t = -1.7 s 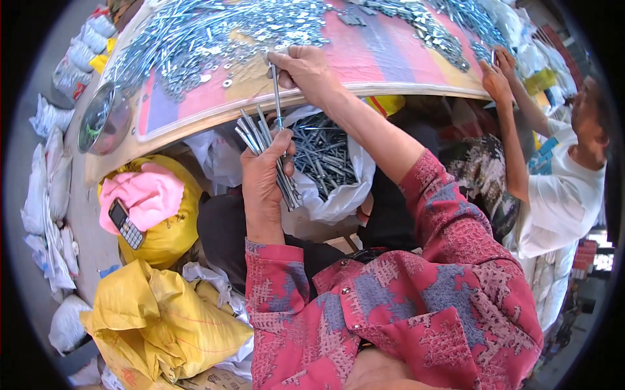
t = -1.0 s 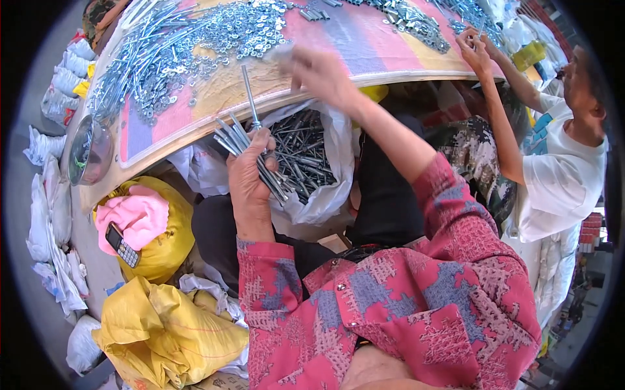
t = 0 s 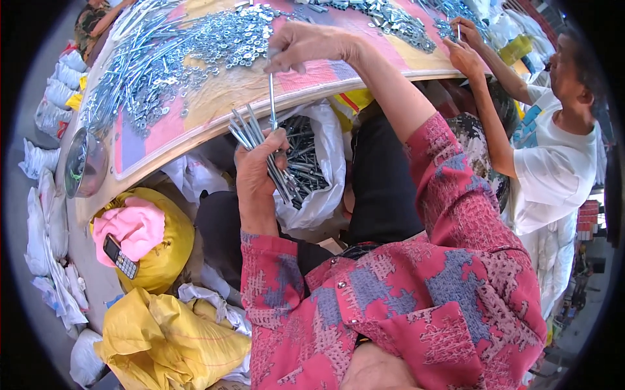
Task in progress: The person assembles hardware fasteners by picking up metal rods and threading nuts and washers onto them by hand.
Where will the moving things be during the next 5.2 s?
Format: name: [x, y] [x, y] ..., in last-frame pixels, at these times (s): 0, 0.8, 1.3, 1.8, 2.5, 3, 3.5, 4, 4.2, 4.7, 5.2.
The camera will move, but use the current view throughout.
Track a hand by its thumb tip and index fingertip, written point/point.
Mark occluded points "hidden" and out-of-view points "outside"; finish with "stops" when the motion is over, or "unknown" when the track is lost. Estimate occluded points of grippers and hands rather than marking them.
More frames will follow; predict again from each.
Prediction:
bundle of metal bolts: [264, 156] [234, 158] [204, 151] [229, 172] [243, 168] [278, 161] [283, 152] [277, 157] [279, 152] [263, 161] [249, 184]
long metal bolt: [272, 101] [224, 104] [211, 112] [229, 111] [266, 127] hidden hidden hidden hidden hidden hidden
long metal bolt: hidden hidden hidden hidden hidden hidden [275, 122] [276, 109] [265, 107] [272, 105] [259, 127]
short metal sleeve: hidden hidden hidden hidden hidden hidden hidden hidden hidden [293, 57] [266, 79]
small hex nut: [272, 121] [233, 122] [221, 128] hidden hidden hidden hidden hidden hidden hidden hidden
left hand: [279, 133]/[275, 131] [237, 141]/[239, 130] [231, 154]/[234, 145] [245, 150]/[241, 146] [251, 140]/[252, 139] [296, 141]/[298, 135] [295, 132]/[298, 129] [288, 137]/[295, 140] [294, 137]/[299, 136] [280, 143]/[286, 145] [266, 165]/[273, 170]
right hand: [269, 73]/[279, 72] [241, 142]/[239, 125] [228, 203]/[212, 184] [230, 139]/[233, 135] [277, 141]/[285, 135] [273, 122]/[274, 135] [284, 124]/[288, 128] [311, 26]/[315, 25] [315, 23]/[316, 20] [298, 40]/[298, 53] [261, 64]/[264, 67]

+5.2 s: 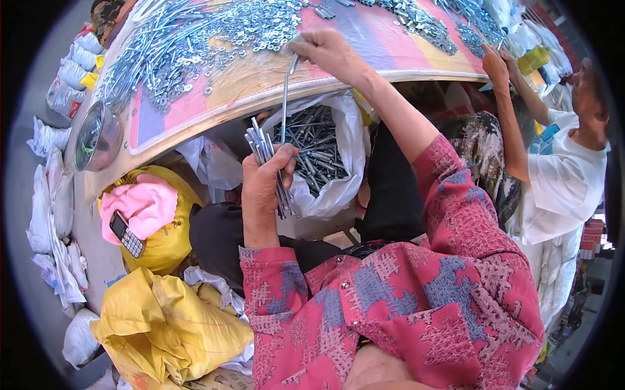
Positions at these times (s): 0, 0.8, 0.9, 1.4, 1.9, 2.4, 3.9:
bundle of metal bolts: [270, 166] [236, 179] [234, 177] [239, 176] [246, 173] [236, 170] [280, 146]
long metal bolt: [284, 109] [221, 125] [218, 124] [225, 122] [238, 116] [220, 112] [288, 85]
short metal sleeve: [293, 64] [241, 160] [239, 160] hidden hidden hidden hidden
left hand: [288, 148]/[295, 153] [231, 148]/[240, 144] [230, 147]/[239, 142] [241, 145]/[243, 141] [250, 144]/[253, 139] [231, 140]/[236, 139] [296, 119]/[291, 117]
right hand: [289, 50]/[291, 53] [207, 87]/[215, 84] [205, 90]/[210, 82] [218, 82]/[226, 80] [224, 86]/[228, 90] [210, 77]/[211, 66] [292, 43]/[302, 50]

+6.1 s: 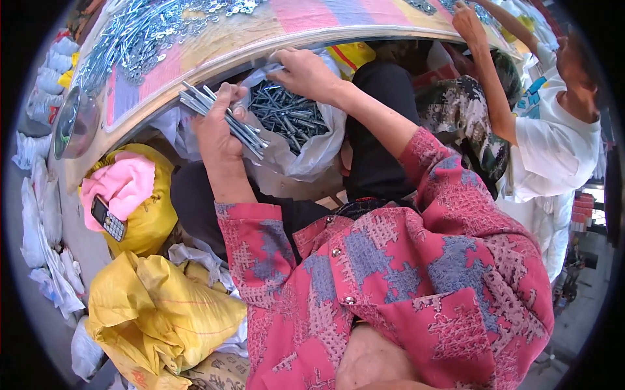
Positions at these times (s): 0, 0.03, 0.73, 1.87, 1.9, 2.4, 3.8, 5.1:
bundle of metal bolts: [223, 119] [227, 117] [264, 105] [263, 103] [263, 104] [230, 124] [213, 138] [228, 123]
long metal bolt: hidden hidden [272, 52] [272, 49] [271, 50] [235, 65] [201, 78] [227, 65]
short metal sleeve: hidden hidden hidden [298, 11] [299, 10] [234, 69] hidden hidden
left hand: [226, 86]/[230, 87] [229, 86]/[233, 87] [273, 80]/[281, 85] [281, 80]/[287, 86] [281, 81]/[286, 87] [234, 92]/[243, 91] [215, 103]/[218, 96] [240, 91]/[242, 91]
right hand: [261, 65]/[267, 58] [264, 65]/[271, 57] [280, 9]/[280, 19] [298, 5]/[289, 8] [299, 4]/[290, 7] [227, 64]/[224, 68] [198, 41]/[206, 45] [215, 32]/[219, 45]

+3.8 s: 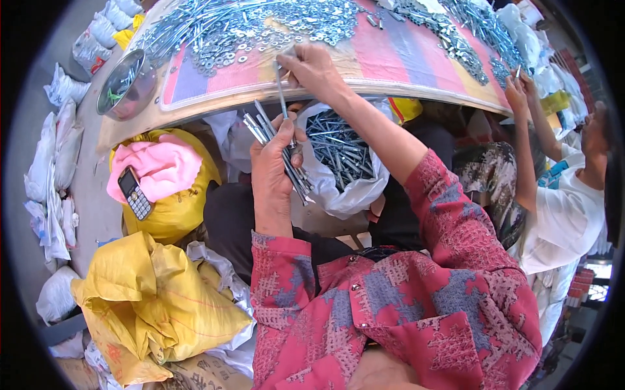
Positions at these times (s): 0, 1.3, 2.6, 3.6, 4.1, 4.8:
bundle of metal bolts: [277, 153] [295, 144] [330, 130] [322, 126] [317, 130] [322, 131]
long metal bolt: [281, 93] [308, 89] [345, 82] [337, 76] [334, 79] [348, 83]
left hand: [290, 122]/[292, 115] [315, 118]/[314, 118] [349, 109]/[345, 109] [343, 110]/[339, 110] [340, 112]/[335, 112] [346, 115]/[343, 116]
right hand: [282, 54]/[287, 60] [301, 51]/[301, 65] [348, 48]/[344, 50] [351, 37]/[356, 35] [346, 37]/[349, 42] [362, 50]/[364, 56]

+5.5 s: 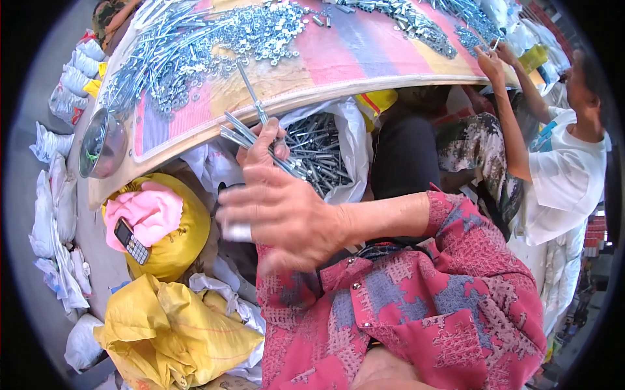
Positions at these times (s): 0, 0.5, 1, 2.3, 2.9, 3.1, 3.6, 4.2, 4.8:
bundle of metal bolts: [256, 146] [259, 155] [236, 142] [253, 177] [253, 180] [283, 173] [307, 156] [295, 154] [285, 165]
long metal bolt: [253, 95] [249, 97] [244, 99] [241, 114] hidden hidden hidden hidden hidden
short metal sleeve: hidden hidden hidden hidden hidden hidden hidden [326, 25] [314, 67]
small hex nut: [259, 106] [255, 111] [252, 116] [248, 131] hidden hidden hidden hidden hidden
left hand: [275, 129]/[272, 130] [267, 127]/[265, 122] [262, 141]/[262, 128] [254, 146]/[254, 143] [257, 147]/[263, 147] [298, 152]/[303, 143] [312, 132]/[321, 136] [312, 129]/[317, 130] [304, 141]/[310, 148]
right hand: [252, 192]/[248, 167] [256, 150]/[249, 128] [251, 183]/[237, 165] [258, 145]/[253, 136] [304, 123]/[310, 116] [288, 132]/[292, 142] [308, 64]/[311, 74] [330, 27]/[330, 29] [308, 55]/[311, 64]

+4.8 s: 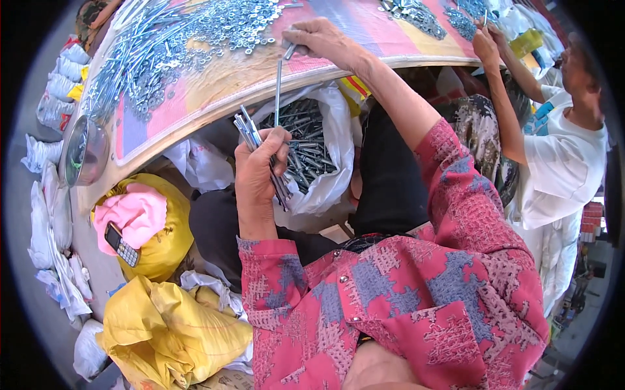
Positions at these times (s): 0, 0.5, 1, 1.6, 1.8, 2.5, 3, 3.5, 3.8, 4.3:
bundle of metal bolts: [262, 156] [230, 181] [212, 192] [216, 181] [216, 177] [256, 164] [263, 154] [270, 150] [251, 150] [239, 157]
long metal bolt: [277, 95] [216, 115] [190, 146] [190, 122] [192, 124] [253, 100] [262, 92] [277, 92] [239, 90] [213, 97]
short metal sleeve: [289, 52] [224, 136] [209, 171] hidden hidden hidden hidden hidden hidden hidden
small hex nut: hidden hidden hidden hidden hidden hidden hidden [274, 65] [247, 109] [224, 112]
left hand: [281, 131]/[288, 137] [229, 145]/[233, 141] [198, 161]/[208, 149] [207, 147]/[215, 142] [206, 143]/[213, 140] [263, 132]/[267, 132] [278, 123]/[274, 125] [286, 122]/[281, 124] [261, 120]/[257, 119] [238, 135]/[236, 126]
right hand: [282, 40]/[286, 50] [215, 149]/[229, 152] [170, 92]/[175, 87] [199, 128]/[200, 124] [194, 80]/[193, 71] [239, 62]/[246, 74] [270, 31]/[276, 25] [271, 63]/[281, 68] [255, 89]/[267, 85] [226, 140]/[214, 123]

